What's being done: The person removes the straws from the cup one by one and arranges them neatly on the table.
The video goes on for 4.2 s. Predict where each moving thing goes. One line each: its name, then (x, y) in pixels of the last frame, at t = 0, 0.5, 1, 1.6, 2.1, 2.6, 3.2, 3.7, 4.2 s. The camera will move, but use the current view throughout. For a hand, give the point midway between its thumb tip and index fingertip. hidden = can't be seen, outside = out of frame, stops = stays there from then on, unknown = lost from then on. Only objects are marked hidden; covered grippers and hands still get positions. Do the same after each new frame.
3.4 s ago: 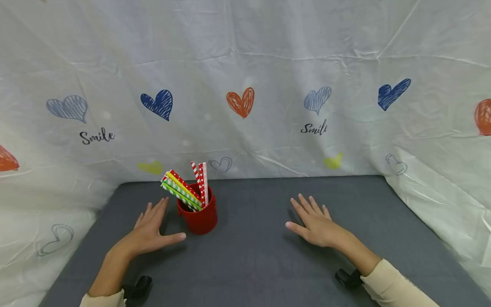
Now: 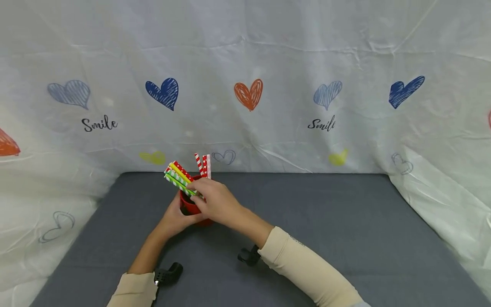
light green and white striped straw: (182, 182) (182, 182) (181, 188) (192, 189) (189, 182) (191, 177) (189, 178) (194, 174) (194, 172)
right hand: (187, 194) (183, 189) (183, 193) (187, 195) (185, 187) (186, 180) (186, 183) (190, 180) (189, 179)

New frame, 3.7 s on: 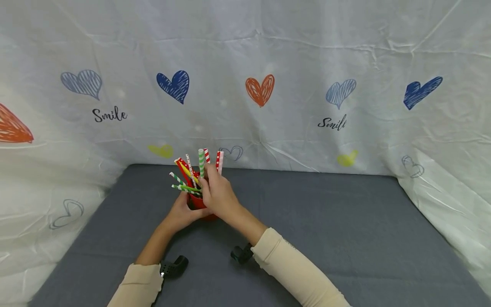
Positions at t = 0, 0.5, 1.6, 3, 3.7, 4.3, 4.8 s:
light green and white striped straw: (202, 169) (203, 167) (220, 151) (243, 168) (250, 171) (257, 175) (260, 181)
right hand: (198, 175) (198, 174) (212, 153) (238, 164) (244, 166) (252, 169) (255, 176)

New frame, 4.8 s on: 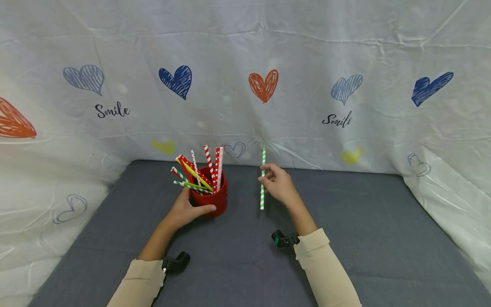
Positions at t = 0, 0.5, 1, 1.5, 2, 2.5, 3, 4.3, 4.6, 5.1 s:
light green and white striped straw: (263, 179) (264, 185) (266, 192) stops
right hand: (258, 173) (259, 180) (259, 187) (260, 188) (259, 191) (260, 191) (261, 190) (235, 166) (208, 172) (199, 176)

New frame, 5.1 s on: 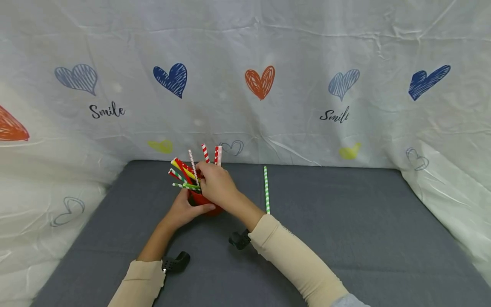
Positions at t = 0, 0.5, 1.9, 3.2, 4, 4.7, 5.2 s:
yellow straw: (189, 176) (187, 175) (191, 169) (196, 170) (201, 162) (209, 161) (216, 154)
right hand: (196, 175) (196, 180) (193, 179) (195, 175) (199, 170) (205, 165) (209, 159)

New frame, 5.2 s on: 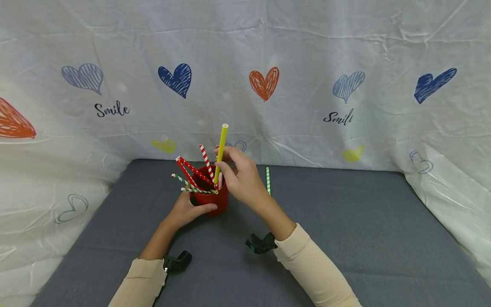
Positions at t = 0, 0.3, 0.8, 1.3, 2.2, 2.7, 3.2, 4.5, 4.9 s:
yellow straw: (220, 155) (224, 153) (235, 153) (248, 159) (256, 167) (270, 168) (278, 171) (283, 185) (282, 188)
right hand: (213, 159) (216, 157) (226, 158) (241, 160) (254, 160) (268, 160) (276, 162) (281, 175) (279, 179)

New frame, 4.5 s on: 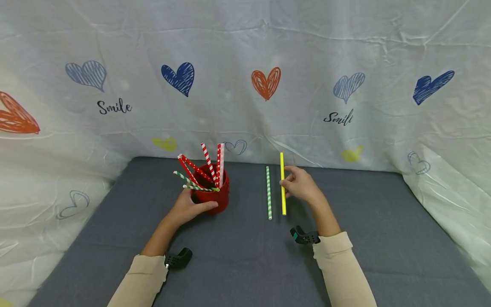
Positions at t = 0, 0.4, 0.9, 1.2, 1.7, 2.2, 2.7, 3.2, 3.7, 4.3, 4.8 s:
yellow straw: (283, 183) (282, 187) (282, 192) (282, 193) stops
right hand: (281, 174) (280, 178) (279, 183) (279, 185) (279, 185) (279, 185) (279, 185) (280, 184) (283, 181) (283, 176) (279, 171)

